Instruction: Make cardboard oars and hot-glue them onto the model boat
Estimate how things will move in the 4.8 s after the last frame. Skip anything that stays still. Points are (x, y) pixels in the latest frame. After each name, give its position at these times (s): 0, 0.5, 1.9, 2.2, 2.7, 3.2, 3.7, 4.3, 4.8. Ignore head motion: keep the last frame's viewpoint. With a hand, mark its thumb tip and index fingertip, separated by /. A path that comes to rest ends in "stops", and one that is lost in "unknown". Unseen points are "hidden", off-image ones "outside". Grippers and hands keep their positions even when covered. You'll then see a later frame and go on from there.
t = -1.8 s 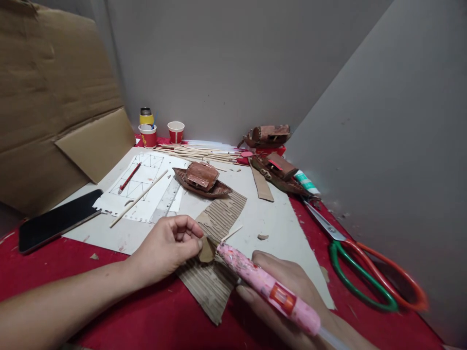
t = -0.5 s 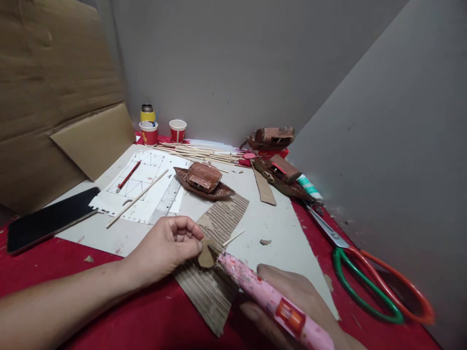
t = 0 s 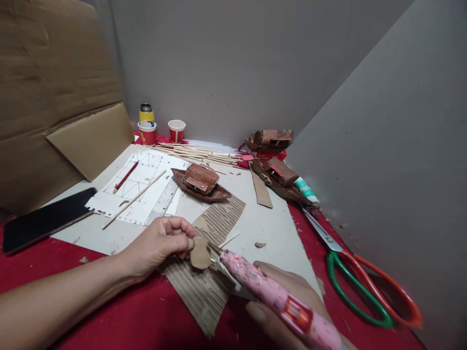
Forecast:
pink hot glue gun: (276, 297) (298, 266) (305, 262) (289, 255) (289, 249) (308, 274) (287, 277) (282, 273) (297, 268)
small oval cardboard piece: (200, 253) (199, 249) (213, 262) (212, 263) (212, 263) (212, 263) (205, 261) (207, 258) (254, 282)
left hand: (195, 246)/(194, 241) (195, 239)/(192, 239) (206, 246)/(213, 239) outside outside (232, 259)/(248, 246) (201, 271)/(193, 255) (203, 264)/(196, 257) (240, 289)/(237, 275)
right hand: (245, 304)/(222, 278) (277, 262)/(255, 258) (294, 270)/(264, 248) (275, 264)/(295, 276) (271, 247)/(291, 262) (272, 275)/(258, 248) (255, 276)/(239, 241) (253, 277)/(241, 253) (262, 270)/(268, 285)

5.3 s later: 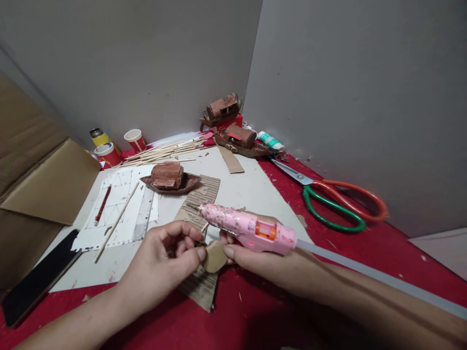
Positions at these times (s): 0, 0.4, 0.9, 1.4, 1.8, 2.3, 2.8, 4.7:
pink hot glue gun: (247, 227) (243, 231) (247, 249) (244, 246) (243, 247) (243, 248) (241, 249) (242, 255)
small oval cardboard piece: (215, 257) (214, 263) (183, 228) stops
left hand: (207, 248)/(202, 245) (217, 255)/(208, 257) (188, 222)/(180, 225) stops
right hand: (219, 245)/(198, 213) (219, 250)/(199, 223) (222, 260)/(241, 265) (221, 253)/(242, 261) (219, 256)/(244, 262) (220, 256)/(242, 262) stops

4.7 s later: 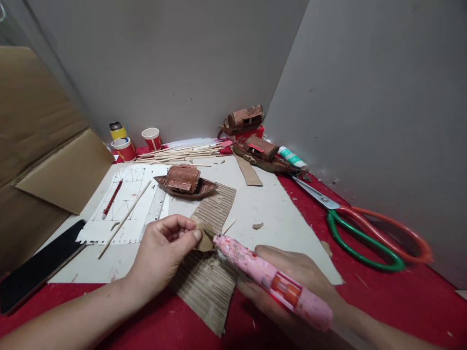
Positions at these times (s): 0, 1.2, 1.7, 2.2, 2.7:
pink hot glue gun: (268, 278) (272, 273) (273, 270) (273, 270) (269, 269)
right hand: (238, 276)/(264, 289) (243, 273)/(259, 286) (249, 273)/(238, 268) (242, 275)/(244, 282) (245, 273)/(238, 274)

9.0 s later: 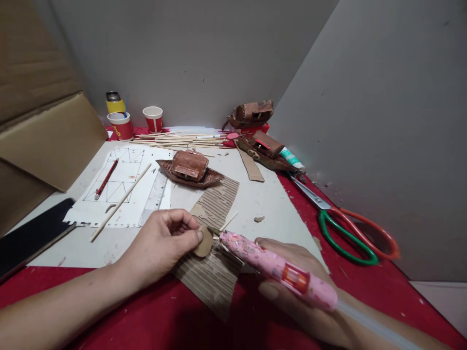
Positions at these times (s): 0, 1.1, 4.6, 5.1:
small oval cardboard piece: (204, 242) (203, 246) (205, 255) (203, 255)
left hand: (205, 236)/(199, 234) (208, 237)/(199, 237) (207, 242)/(196, 244) (205, 241)/(195, 243)

